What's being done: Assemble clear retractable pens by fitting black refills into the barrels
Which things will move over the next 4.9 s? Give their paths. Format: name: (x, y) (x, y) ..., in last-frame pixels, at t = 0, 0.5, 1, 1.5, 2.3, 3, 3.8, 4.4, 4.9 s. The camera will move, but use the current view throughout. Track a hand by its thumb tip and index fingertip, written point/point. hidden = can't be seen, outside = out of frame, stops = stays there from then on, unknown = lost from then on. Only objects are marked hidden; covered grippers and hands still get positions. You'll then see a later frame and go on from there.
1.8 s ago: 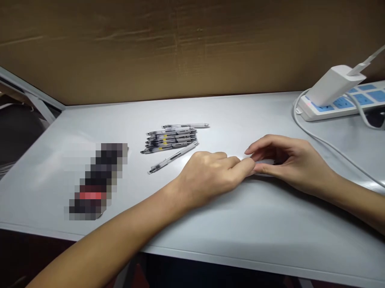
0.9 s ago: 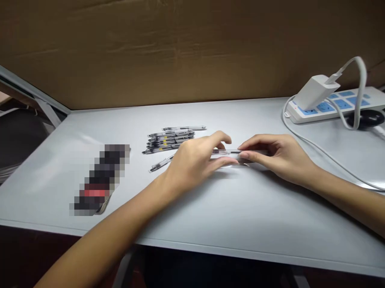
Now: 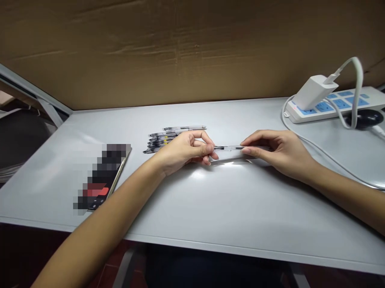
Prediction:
clear retractable pen: (221, 148) (228, 144) (230, 143) (227, 141) (234, 148) (224, 141) (224, 143) (234, 149) (229, 149)
frosted pen front barrel: (249, 148) (253, 146) (255, 142) (256, 141) (256, 147) (259, 142) (255, 143) (253, 146) (259, 144)
left hand: (221, 149)/(211, 151) (219, 145)/(221, 142) (220, 149)/(223, 143) (216, 145)/(220, 142) (202, 157)/(229, 147) (189, 151)/(217, 142) (191, 154)/(218, 146) (205, 160)/(234, 151) (212, 156)/(234, 153)
right hand: (241, 151)/(241, 151) (241, 154)/(241, 144) (244, 148)/(250, 143) (245, 146)/(248, 141) (243, 154)/(245, 146) (244, 149)/(248, 141) (244, 149)/(245, 141) (243, 153)/(245, 146) (248, 154)/(252, 146)

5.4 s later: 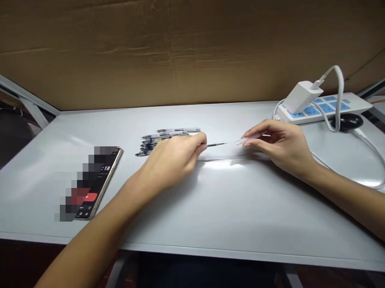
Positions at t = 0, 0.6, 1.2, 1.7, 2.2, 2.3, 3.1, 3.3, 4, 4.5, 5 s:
clear retractable pen: (212, 145) (209, 151) (204, 143) (209, 141) (213, 140) (212, 140) (217, 146) (222, 143) (220, 137) (234, 146) (234, 147)
frosted pen front barrel: (248, 139) (239, 146) (221, 173) (205, 198) (205, 198) (205, 198) (205, 198) (205, 198) (237, 145) (247, 144) (249, 146)
small metal pen spring: hidden (226, 143) (214, 133) (230, 127) (228, 134) (227, 134) (224, 143) (229, 138) hidden hidden hidden
left hand: (200, 148)/(199, 155) (192, 154)/(196, 158) (192, 146)/(192, 152) (197, 145)/(199, 148) (199, 146)/(202, 152) (200, 146)/(201, 153) (207, 151)/(217, 141) (205, 152)/(226, 140) (202, 146)/(222, 134) (209, 157)/(230, 148) (207, 156)/(229, 148)
right hand: (244, 143)/(248, 144) (240, 149)/(239, 148) (217, 132)/(214, 137) (234, 124)/(230, 122) (230, 137)/(234, 132) (229, 138)/(233, 133) (226, 145)/(230, 142) (225, 140)/(231, 139) (235, 153)/(234, 151) (250, 147)/(249, 145) (247, 154)/(251, 146)

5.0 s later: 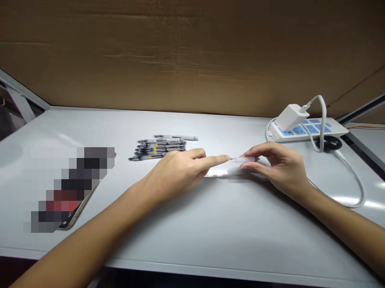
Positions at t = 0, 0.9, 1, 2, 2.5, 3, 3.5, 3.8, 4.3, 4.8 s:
clear retractable pen: (230, 159) (231, 162) (231, 162) (228, 172) (228, 170) (227, 168) (224, 166) (225, 165) (226, 169) (208, 189)
frosted pen front barrel: (244, 159) (244, 162) (244, 162) (243, 170) (243, 169) (237, 168) (233, 165) (234, 164) (234, 168) (225, 184)
left hand: (204, 166)/(225, 159) (206, 168)/(226, 162) (207, 168)/(226, 163) (227, 183)/(225, 169) (231, 180)/(225, 169) (224, 172)/(222, 172) (225, 170)/(220, 172) (224, 169)/(219, 171) (227, 175)/(221, 170) (194, 195)/(195, 197)
right hand: (242, 167)/(246, 160) (242, 168)/(245, 165) (242, 168)/(245, 165) (236, 176)/(239, 173) (237, 178)/(239, 174) (235, 176)/(233, 159) (242, 166)/(238, 170) (240, 169)/(236, 164) (241, 171)/(235, 170) (229, 191)/(230, 195)

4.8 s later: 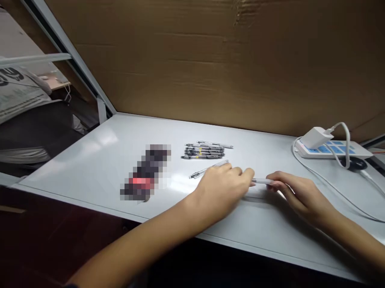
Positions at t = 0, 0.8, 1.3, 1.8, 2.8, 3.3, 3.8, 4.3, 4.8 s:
clear retractable pen: (255, 181) (217, 133) (220, 143) (220, 143) (220, 143) (220, 143) (220, 143) (220, 143) hidden
clear retractable pen: (208, 169) (208, 169) (227, 195) (258, 217) (255, 220) (252, 220) (253, 218) (253, 213) (258, 213)
left hand: (245, 184)/(243, 187) (191, 189)/(196, 171) (201, 196)/(209, 199) (237, 218)/(233, 212) (238, 220)/(230, 221) (231, 215)/(230, 223) (232, 215)/(230, 223) (234, 211)/(233, 215) (237, 209)/(231, 209)
right hand: (271, 185)/(269, 190) (231, 138)/(227, 140) (245, 196)/(236, 182) (287, 219)/(281, 232) (279, 221)/(270, 225) (275, 227)/(271, 224) (273, 227)/(269, 222) (280, 222)/(268, 217) (289, 225)/(277, 216)

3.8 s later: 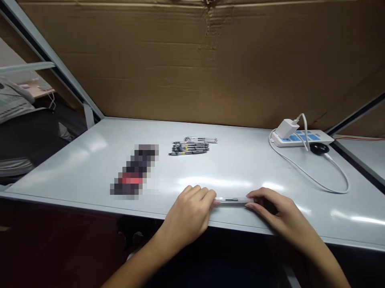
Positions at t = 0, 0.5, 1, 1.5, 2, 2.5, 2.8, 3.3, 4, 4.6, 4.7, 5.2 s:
clear retractable pen: (232, 200) (231, 196) (235, 198) (238, 197) (233, 206) (231, 200) (230, 200) (226, 198) (212, 181) (206, 182) (202, 178) hidden
black pen refill: hidden hidden hidden hidden hidden hidden hidden outside (242, 268) (242, 287) outside (250, 264)
frosted pen front barrel: hidden hidden hidden hidden hidden hidden hidden (246, 195) (245, 175) hidden hidden hidden
left hand: (213, 200)/(212, 207) (213, 195)/(214, 200) (217, 194)/(214, 196) (219, 195)/(215, 191) (223, 201)/(217, 195) (213, 196)/(226, 188) (222, 198)/(222, 189) (220, 196)/(221, 189) (198, 186)/(213, 174) (197, 183)/(212, 177) (193, 180)/(204, 173) (208, 187)/(206, 168)
right hand: (248, 206)/(246, 203) (253, 200)/(245, 199) (258, 201)/(252, 197) (259, 201)/(252, 194) (242, 206)/(238, 199) (240, 208)/(235, 198) (238, 211)/(230, 196) (238, 205)/(233, 200) (246, 186)/(240, 174) (233, 196)/(223, 183) (233, 195)/(225, 180) (232, 193)/(229, 175)

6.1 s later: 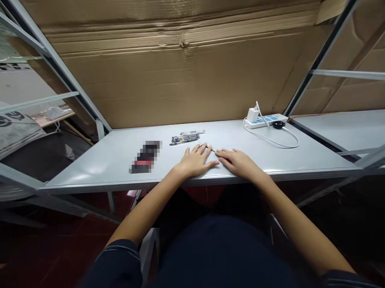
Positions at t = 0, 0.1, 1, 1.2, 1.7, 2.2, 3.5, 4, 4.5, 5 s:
black pen refill: (214, 151) (215, 151) (218, 138) (218, 138) (218, 138) (233, 135) (210, 169) (210, 176) (178, 134) (211, 168)
frosted pen front barrel: hidden hidden hidden hidden hidden (245, 156) (245, 156) (245, 156) (245, 156) (229, 163)
small metal pen spring: hidden hidden (220, 155) (220, 155) (220, 155) hidden (209, 175) hidden hidden hidden
left hand: (219, 164)/(214, 148) (218, 163)/(213, 147) (193, 169)/(187, 155) (193, 169)/(187, 155) (205, 163)/(207, 147) (212, 172)/(215, 162) (212, 177)/(207, 173) (206, 169)/(207, 169) (194, 140)/(196, 143) (213, 166)/(218, 169)
right hand: (220, 160)/(213, 155) (221, 158)/(214, 152) (240, 154)/(233, 149) (240, 153)/(232, 150) (227, 141)/(223, 136) (231, 138)/(232, 138) (225, 178)/(222, 177) (221, 184)/(213, 186) (245, 157)/(243, 150) (229, 167)/(226, 164)

